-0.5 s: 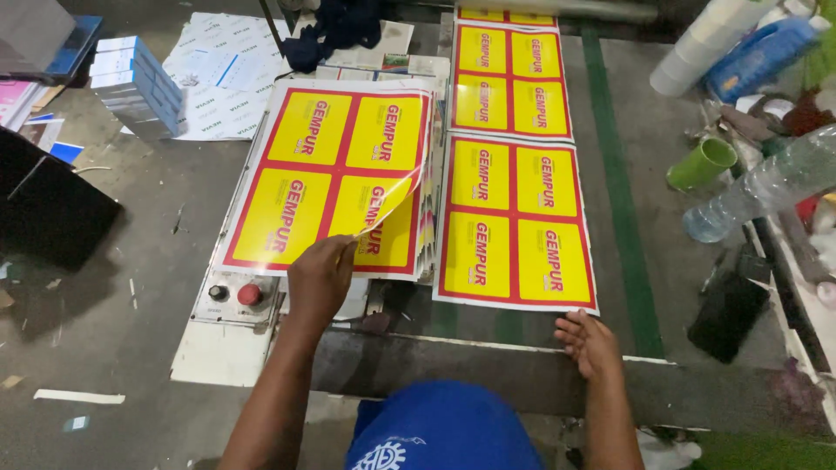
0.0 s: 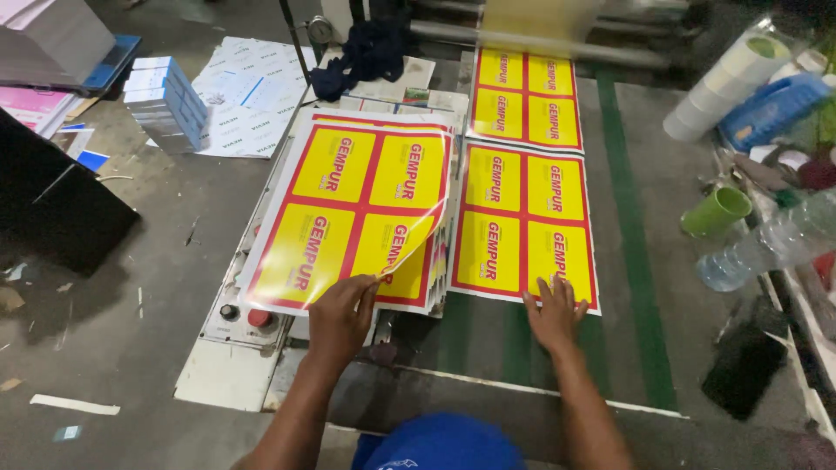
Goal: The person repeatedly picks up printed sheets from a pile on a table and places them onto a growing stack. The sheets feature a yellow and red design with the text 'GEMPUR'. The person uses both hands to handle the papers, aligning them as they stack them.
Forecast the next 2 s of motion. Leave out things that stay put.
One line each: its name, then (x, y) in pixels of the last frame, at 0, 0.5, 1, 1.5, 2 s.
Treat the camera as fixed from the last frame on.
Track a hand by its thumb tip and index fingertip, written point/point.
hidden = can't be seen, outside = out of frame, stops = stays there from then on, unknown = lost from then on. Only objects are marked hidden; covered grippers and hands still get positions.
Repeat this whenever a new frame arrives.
yellow and red GEMPUR sheet: (525, 222) (516, 182) stops
yellow and red GEMPUR sheet: (359, 211) (379, 228) (457, 260) (526, 289) (519, 245)
yellow and red GEMPUR sheet: hidden (283, 213) (283, 213) (352, 207) (352, 212)
left hand: (373, 286)/(372, 279) (428, 313)/(433, 295) (425, 315)/(423, 296) (391, 317)/(390, 301) (389, 305)/(387, 294)
right hand: (526, 296)/(542, 281) (481, 317)/(474, 304) (540, 345)/(539, 338) (590, 384)/(593, 375) (571, 323)/(568, 320)

